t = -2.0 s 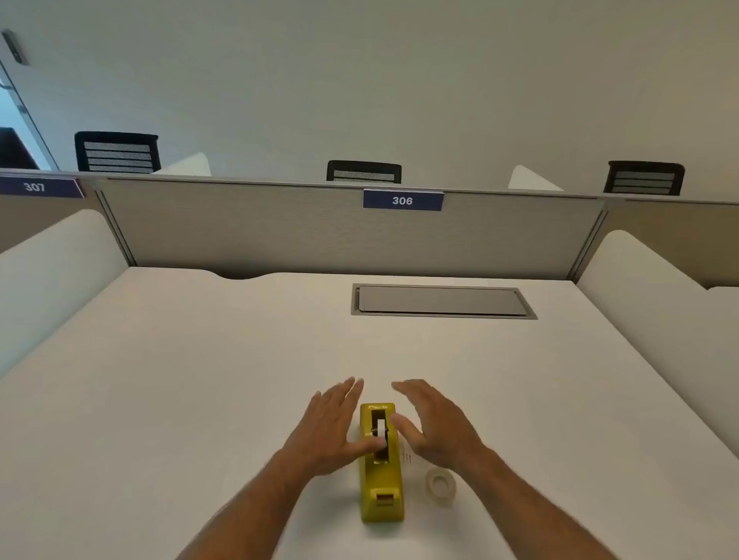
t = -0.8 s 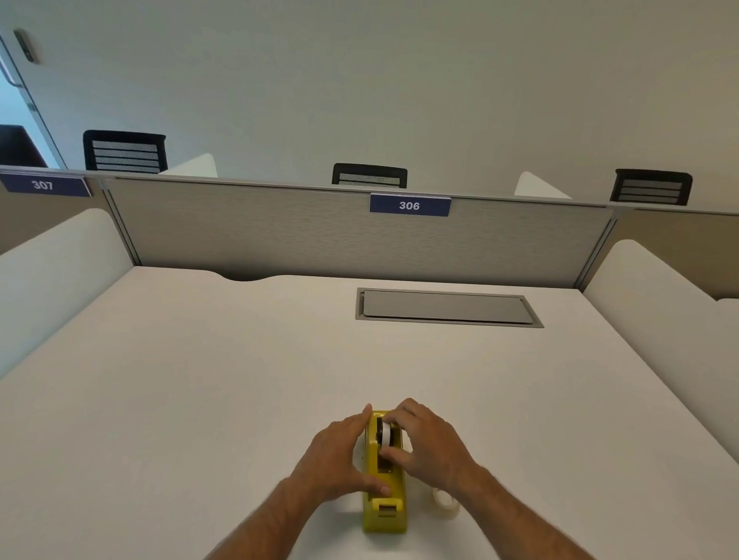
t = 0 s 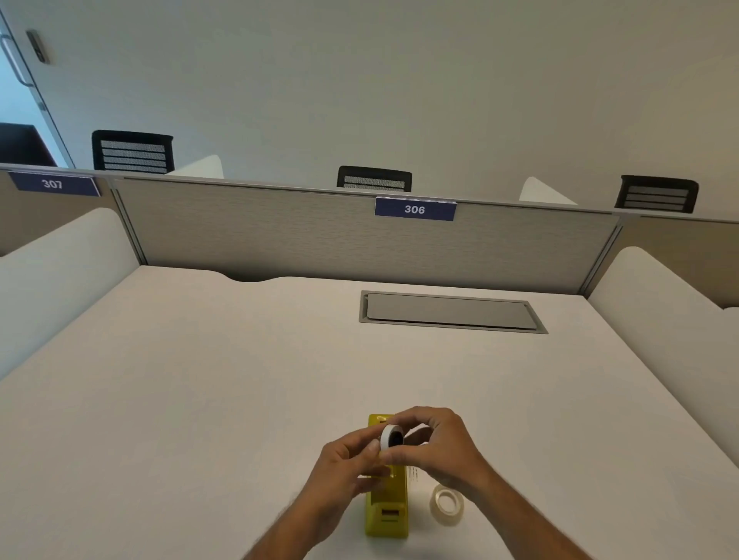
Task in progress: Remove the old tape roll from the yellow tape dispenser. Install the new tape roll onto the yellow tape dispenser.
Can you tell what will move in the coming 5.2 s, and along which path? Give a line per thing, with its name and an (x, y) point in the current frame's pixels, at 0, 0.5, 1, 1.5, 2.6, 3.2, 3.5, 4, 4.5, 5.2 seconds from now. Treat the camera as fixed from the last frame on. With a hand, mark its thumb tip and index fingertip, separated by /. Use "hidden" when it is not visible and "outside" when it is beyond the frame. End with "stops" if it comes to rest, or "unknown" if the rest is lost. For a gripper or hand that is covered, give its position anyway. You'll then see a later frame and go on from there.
thin white tape roll: (389, 438) (392, 446) (415, 423) (441, 464) hidden hidden (442, 467) hidden hidden hidden
full cream tape roll: (447, 503) (447, 503) (447, 503) (447, 503) (447, 503) (447, 503) (447, 503) (426, 462) (415, 448) (401, 453)
left hand: (380, 441)/(392, 427) (392, 449)/(399, 435) (376, 441)/(381, 422) (390, 444)/(389, 425) (402, 484)/(371, 412) (396, 448)/(405, 431) (398, 450)/(397, 433) (402, 456)/(400, 436) (403, 454)/(403, 434) (397, 456)/(407, 435)
right hand: (380, 458)/(385, 427) (387, 455)/(389, 437) (411, 418)/(414, 414) (447, 460)/(447, 463) (383, 449)/(383, 432) (396, 457)/(395, 434) (422, 497)/(422, 453) (420, 483)/(423, 453) (409, 472)/(415, 436) (398, 477)/(400, 438)

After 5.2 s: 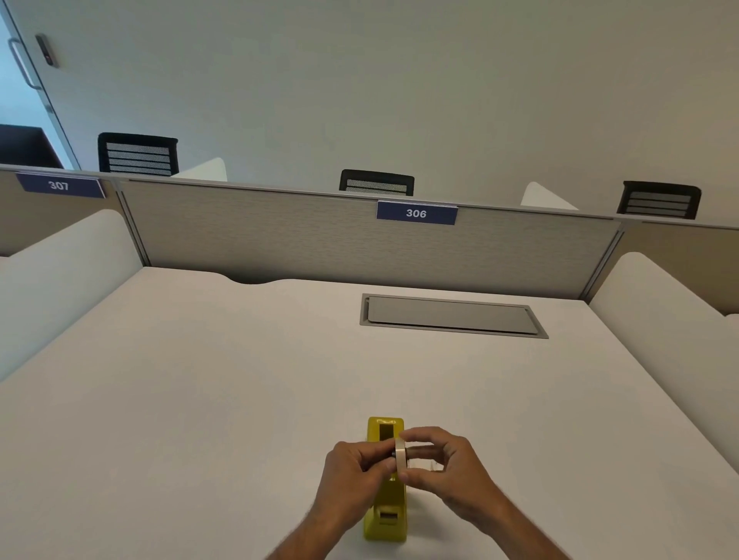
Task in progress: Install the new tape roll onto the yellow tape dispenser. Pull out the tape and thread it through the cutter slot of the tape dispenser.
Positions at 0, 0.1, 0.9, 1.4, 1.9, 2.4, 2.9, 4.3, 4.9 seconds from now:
full cream tape roll: (401, 456) (400, 456) (390, 439) (390, 440) (386, 446) (387, 453) stops
black tape spindle: (394, 455) (393, 455) (384, 441) (383, 442) (382, 447) (383, 453) stops
left hand: (397, 459)/(406, 438) (394, 460)/(405, 438) (397, 494)/(373, 421) (394, 490)/(367, 418) (393, 488)/(366, 418) (394, 491)/(368, 419) (394, 485)/(375, 422) (395, 469)/(386, 429) (396, 475)/(389, 430)
right hand: (397, 480)/(399, 441) (396, 481)/(398, 440) (384, 463)/(389, 431) (382, 462)/(388, 430) (382, 465)/(383, 431) (382, 474)/(382, 438) (383, 466)/(382, 440) (387, 450)/(382, 445) (390, 443)/(385, 441)

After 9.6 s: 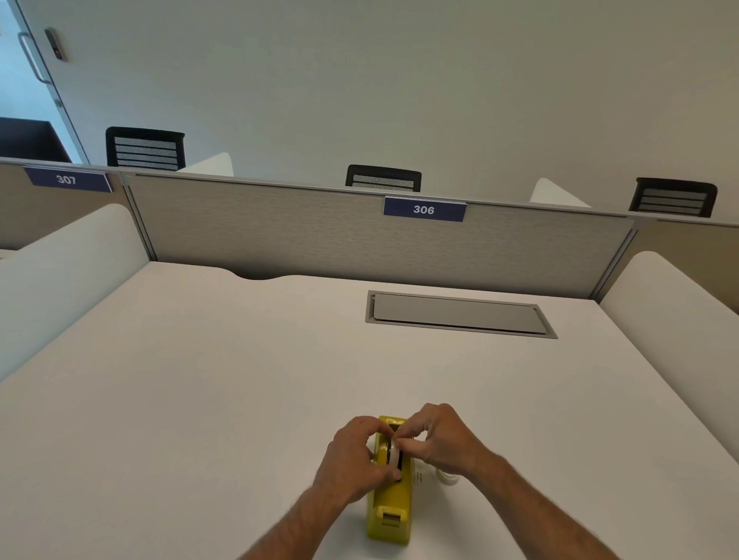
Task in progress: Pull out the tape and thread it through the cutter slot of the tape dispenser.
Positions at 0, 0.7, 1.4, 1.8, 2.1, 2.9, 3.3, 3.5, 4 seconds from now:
left hand: (405, 476)/(393, 432) (406, 476)/(394, 433) (405, 472)/(393, 431) (409, 477)/(392, 427) (396, 501)/(386, 419) stops
right hand: (397, 443)/(387, 440) (393, 446)/(390, 444) (392, 439)/(396, 437) (393, 430)/(397, 429) (395, 434)/(398, 434) (393, 479)/(397, 472) (390, 501)/(395, 493) (389, 514)/(393, 506) (396, 543)/(403, 534)

